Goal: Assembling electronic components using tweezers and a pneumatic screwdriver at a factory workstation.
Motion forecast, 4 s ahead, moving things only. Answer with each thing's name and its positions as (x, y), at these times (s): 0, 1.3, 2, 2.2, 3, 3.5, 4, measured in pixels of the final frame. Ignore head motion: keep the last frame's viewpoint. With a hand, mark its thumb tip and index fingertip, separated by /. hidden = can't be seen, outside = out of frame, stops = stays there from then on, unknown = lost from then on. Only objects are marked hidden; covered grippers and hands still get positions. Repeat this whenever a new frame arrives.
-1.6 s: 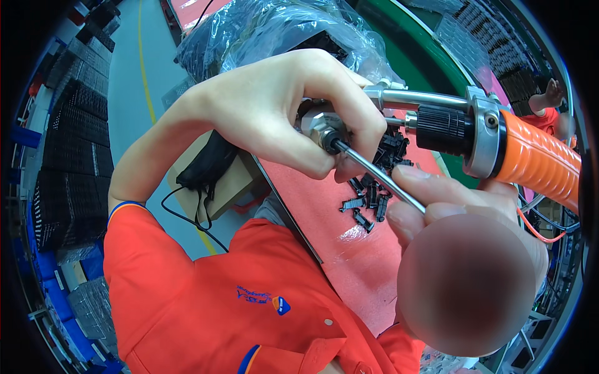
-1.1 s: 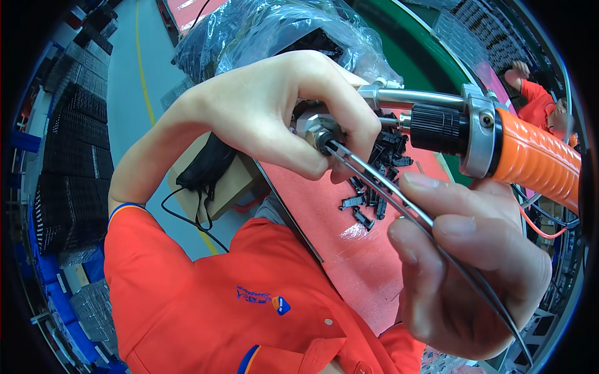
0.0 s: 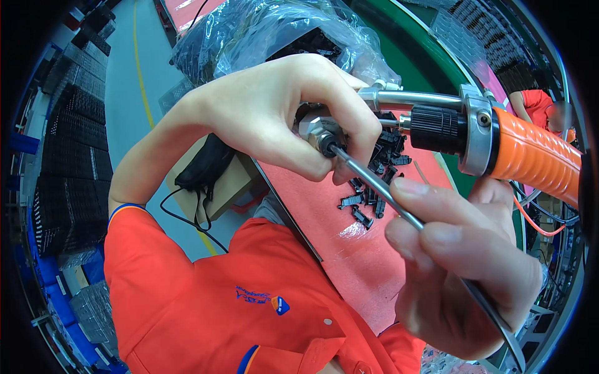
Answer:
metal tweezers: (416, 223) (418, 229) (425, 246) (426, 247) (415, 225) (450, 257) (444, 263)
left hand: (316, 180)/(324, 171) (321, 185)/(327, 174) (323, 185)/(328, 171) (325, 187)/(330, 172) (323, 179)/(334, 171) (319, 172)/(346, 175) (324, 178)/(353, 178)
right hand: (416, 231)/(427, 222) (405, 240)/(427, 209) (391, 226)/(423, 219) (401, 217)/(421, 194) (417, 240)/(419, 212) (435, 260)/(489, 254) (392, 258)/(459, 236)

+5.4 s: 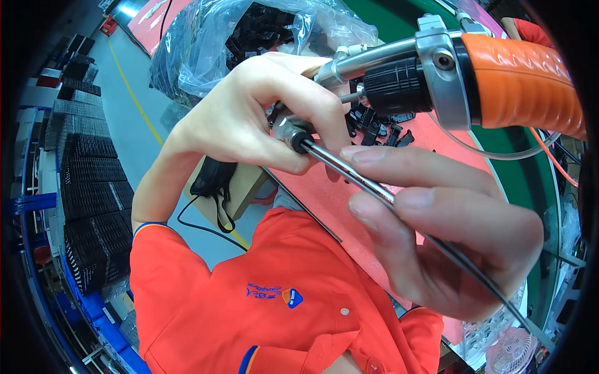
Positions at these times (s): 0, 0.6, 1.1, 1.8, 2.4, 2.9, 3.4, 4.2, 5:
metal tweezers: (426, 234) (440, 238) (415, 215) (420, 222) (367, 199) (431, 227) (414, 206) (379, 204) (423, 208)
orange pneumatic screwdriver: (416, 84) (400, 86) (404, 92) (412, 91) (413, 92) (405, 90) (413, 82) (416, 72) (411, 74)
left hand: (298, 161)/(329, 153) (291, 156)/(321, 164) (295, 155)/(329, 159) (309, 152)/(336, 139) (311, 155)/(338, 148) (307, 146)/(340, 156) (296, 141)/(345, 142) (285, 139)/(339, 130) (304, 139)/(350, 137)
right hand: (368, 212)/(386, 169) (424, 271)/(498, 255) (386, 238)/(411, 214) (376, 199)/(359, 192) (371, 217)/(360, 205) (399, 264)/(459, 240) (366, 239)/(412, 219) (429, 236)/(497, 229) (393, 218)/(447, 231)

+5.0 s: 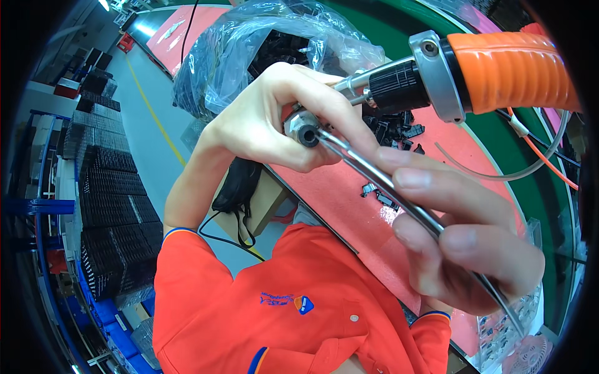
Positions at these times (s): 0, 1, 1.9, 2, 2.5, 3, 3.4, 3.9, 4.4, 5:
metal tweezers: (426, 219) (432, 220) (429, 192) (431, 192) (441, 207) (459, 197) (437, 192) (451, 185) (460, 184) (459, 216)
orange pneumatic screwdriver: (414, 84) (416, 90) (422, 90) (422, 90) (423, 90) (423, 91) (425, 93) (423, 94) (423, 93) (410, 91)
left hand: (315, 157)/(358, 153) (323, 159)/(364, 150) (328, 156)/(373, 152) (327, 156)/(374, 152) (328, 157)/(372, 149) (331, 158)/(371, 150) (335, 159)/(376, 151) (338, 162)/(369, 148) (340, 160)/(372, 141) (335, 146)/(377, 147)
right hand: (400, 231)/(444, 238) (394, 197)/(383, 189) (415, 202)/(420, 190) (416, 198)/(436, 194) (393, 188)/(408, 180) (397, 185)/(435, 167) (404, 183)/(437, 170) (389, 171)/(418, 151) (405, 169)/(450, 149) (421, 210)/(467, 207)

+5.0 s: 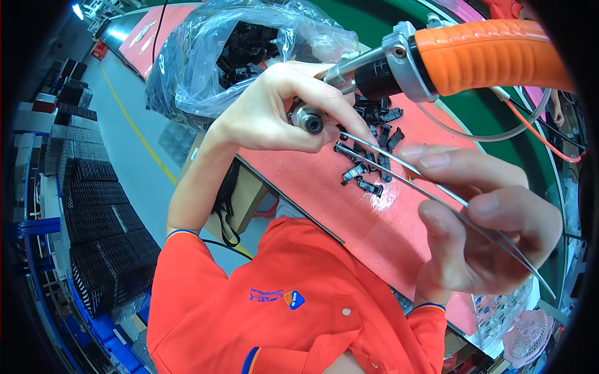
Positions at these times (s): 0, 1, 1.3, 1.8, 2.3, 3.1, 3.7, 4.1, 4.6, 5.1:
metal tweezers: (451, 201) (485, 228) (500, 277) (498, 274) (471, 290) (476, 257) (493, 285) (500, 272) (500, 254) (515, 298)
orange pneumatic screwdriver: (388, 73) (457, 128) (496, 145) (492, 146) (490, 148) (494, 146) (488, 138) (486, 140) (488, 146) (474, 142)
left hand: (311, 136)/(356, 134) (397, 193)/(416, 194) (440, 196)/(465, 208) (440, 193)/(478, 201) (446, 202)/(482, 199) (448, 196)/(487, 196) (442, 188)/(481, 188) (447, 191)/(482, 191) (449, 227)/(466, 205) (440, 211)/(466, 196)
right hand: (409, 197)/(461, 192) (465, 237)/(498, 230) (500, 302)/(532, 294) (482, 276)/(519, 275) (478, 273)/(504, 285) (458, 240)/(499, 243) (473, 254)/(513, 269) (503, 287)/(531, 297) (517, 261)/(528, 258) (525, 322)/(535, 310)

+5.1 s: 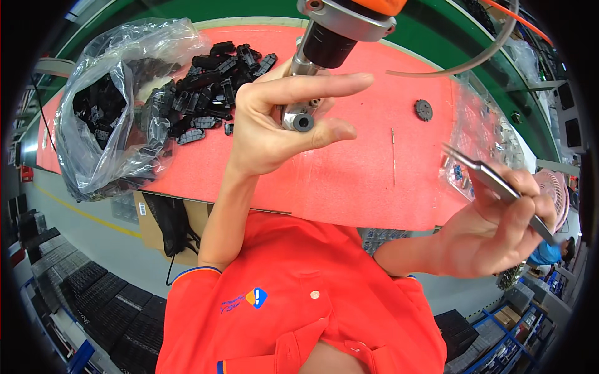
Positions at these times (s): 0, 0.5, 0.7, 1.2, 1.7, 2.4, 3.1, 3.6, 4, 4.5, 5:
metal tweezers: (501, 187) (426, 175) (428, 170) (438, 183) (142, 278) (72, 285) (43, 283) (48, 279) hidden (41, 292) (56, 273)
orange pneumatic screwdriver: (333, 36) (332, 57) (340, 55) outside (73, 60) hidden hidden hidden (20, 167) (27, 152) (30, 147)
left hand: (344, 132)/(358, 99) (317, 121)/(352, 102) (320, 118)/(358, 96) (252, 91)/(294, 52) (109, 174)/(101, 168) (83, 256)/(72, 261) (75, 250)/(60, 238) (78, 293)/(72, 237) (84, 274)/(77, 228) (94, 267)/(81, 227) (90, 265)/(84, 231)
right hand: (530, 214)/(538, 193) (421, 197)/(463, 166) (415, 186)/(451, 163) (420, 209)/(493, 193) unknown

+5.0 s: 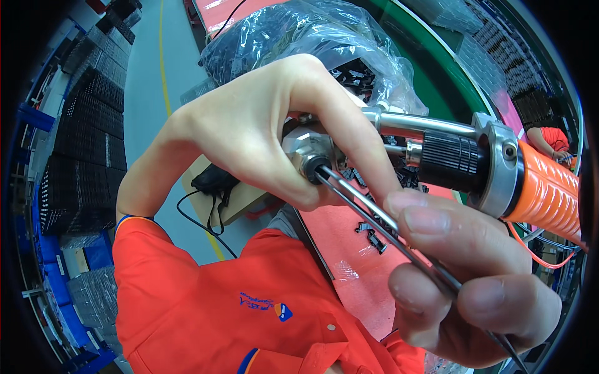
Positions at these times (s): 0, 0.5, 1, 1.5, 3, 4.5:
metal tweezers: (426, 264) (427, 260) (442, 272) (425, 269) (417, 265) (426, 273)
orange pneumatic screwdriver: (466, 163) (463, 162) (463, 169) (453, 166) (458, 156) (455, 151)
left hand: (325, 220)/(359, 201) (325, 211)/(354, 196) (332, 218)/(370, 212) (336, 211)/(361, 206) (338, 178)/(392, 187) (330, 173)/(383, 186)
right hand: (406, 285)/(460, 281) (408, 303)/(467, 295) (423, 286)/(501, 291) (401, 293)/(477, 283) (374, 257)/(442, 258) (440, 293)/(478, 296)

